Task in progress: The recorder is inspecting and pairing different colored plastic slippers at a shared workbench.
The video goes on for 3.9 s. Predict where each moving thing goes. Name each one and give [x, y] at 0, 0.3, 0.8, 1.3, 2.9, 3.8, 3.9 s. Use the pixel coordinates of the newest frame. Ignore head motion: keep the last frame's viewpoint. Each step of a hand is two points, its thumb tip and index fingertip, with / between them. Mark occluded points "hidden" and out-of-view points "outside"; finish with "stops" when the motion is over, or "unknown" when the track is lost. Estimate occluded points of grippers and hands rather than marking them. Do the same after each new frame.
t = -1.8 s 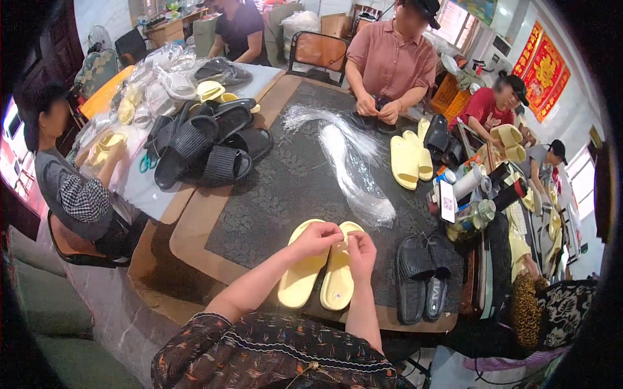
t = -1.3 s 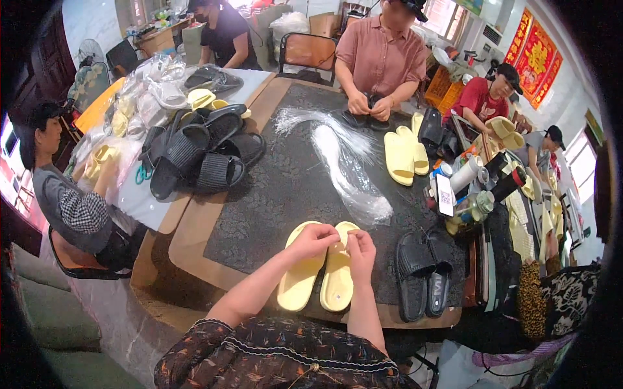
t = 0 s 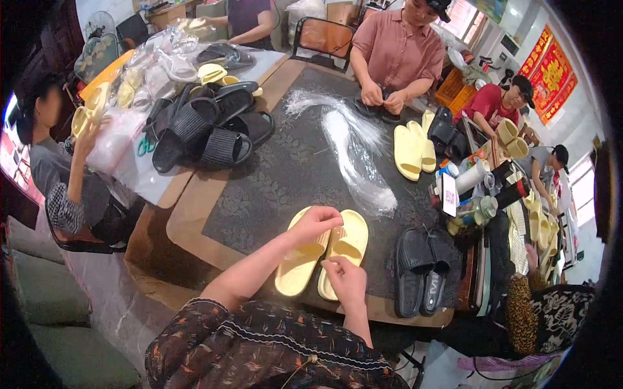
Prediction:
pair of yellow slippers: [321, 253] [322, 249] [322, 247] [319, 249] [432, 275] stops
pair of black slippers: [204, 142] [204, 142] [204, 142] [229, 171] [332, 255] [323, 262] [323, 262]
left hand: [341, 222]/[342, 223] [340, 219]/[340, 221] [228, 172]/[211, 156] [248, 198]/[234, 196] [292, 256]/[289, 223] [284, 250]/[291, 220] [284, 251]/[291, 221]
right hand: [327, 263]/[337, 255] [315, 247]/[333, 241] [320, 250]/[336, 242] [323, 253]/[336, 242] [434, 280]/[446, 276] [345, 249]/[358, 241] [347, 246]/[359, 240]

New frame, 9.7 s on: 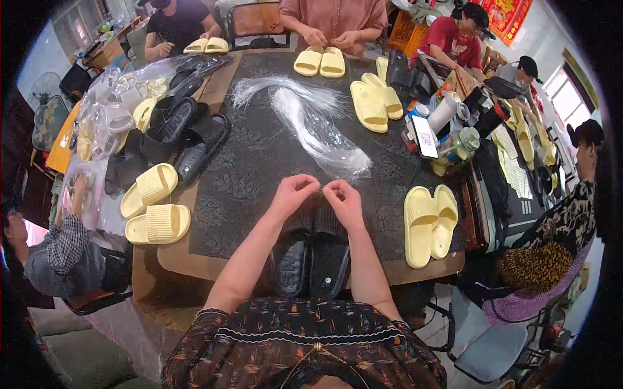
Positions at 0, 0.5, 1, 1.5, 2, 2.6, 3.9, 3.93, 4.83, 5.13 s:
pair of black slippers: [311, 252] [312, 253] [312, 250] [312, 243] [309, 242] [309, 239] [443, 213] stops
pair of yellow slippers: [155, 207] [155, 207] [155, 207] [155, 207] [155, 206] [180, 221] [288, 228] [289, 228] [300, 228] [309, 234]
left hand: [317, 186]/[317, 186] [319, 187]/[317, 186] [305, 174]/[306, 178] [299, 193]/[294, 177] [158, 202]/[137, 198] [177, 216]/[171, 219] [283, 222]/[274, 221] [286, 221]/[277, 220] [264, 216]/[262, 195] [272, 230]/[269, 210]
right hand: [327, 189]/[328, 190] [326, 188]/[328, 189] [325, 208]/[331, 208] [295, 246]/[318, 241] [297, 242]/[316, 244] [298, 241]/[317, 242] [445, 210]/[451, 217] [446, 209]/[452, 216] [339, 238]/[348, 216] [347, 233]/[346, 213]

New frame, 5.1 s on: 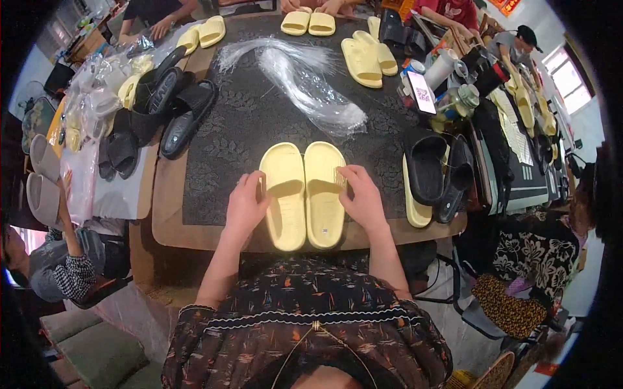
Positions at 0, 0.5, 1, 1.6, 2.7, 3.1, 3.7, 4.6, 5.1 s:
left hand: [266, 193]/[261, 172] [299, 152]/[293, 141] [302, 142]/[301, 139] [302, 140]/[302, 134] [301, 139]/[301, 139] [297, 137]/[297, 139] [299, 139]/[299, 138] stops
right hand: [345, 191]/[343, 170] [343, 194]/[344, 174] [326, 165]/[335, 145] [308, 140]/[308, 140] [311, 140]/[311, 141] [312, 139]/[313, 140] [309, 141]/[311, 141] [312, 142]/[313, 143] [314, 139]/[316, 142]

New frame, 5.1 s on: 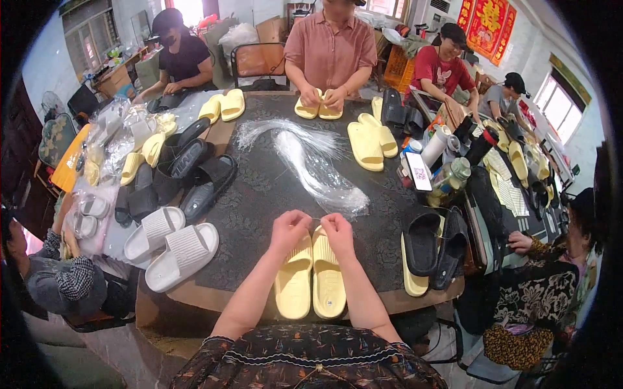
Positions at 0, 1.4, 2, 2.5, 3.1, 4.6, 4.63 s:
left hand: [309, 221]/[308, 220] [308, 218]/[306, 220] [308, 220]/[307, 221] [310, 221]/[309, 222] [306, 218]/[306, 220] [301, 238]/[300, 227] [296, 242]/[293, 228]
right hand: [320, 220]/[321, 222] [322, 220]/[322, 220] [319, 221]/[320, 222] [319, 222]/[320, 223] [321, 220]/[321, 221] [313, 275]/[324, 274] [313, 275]/[325, 275]

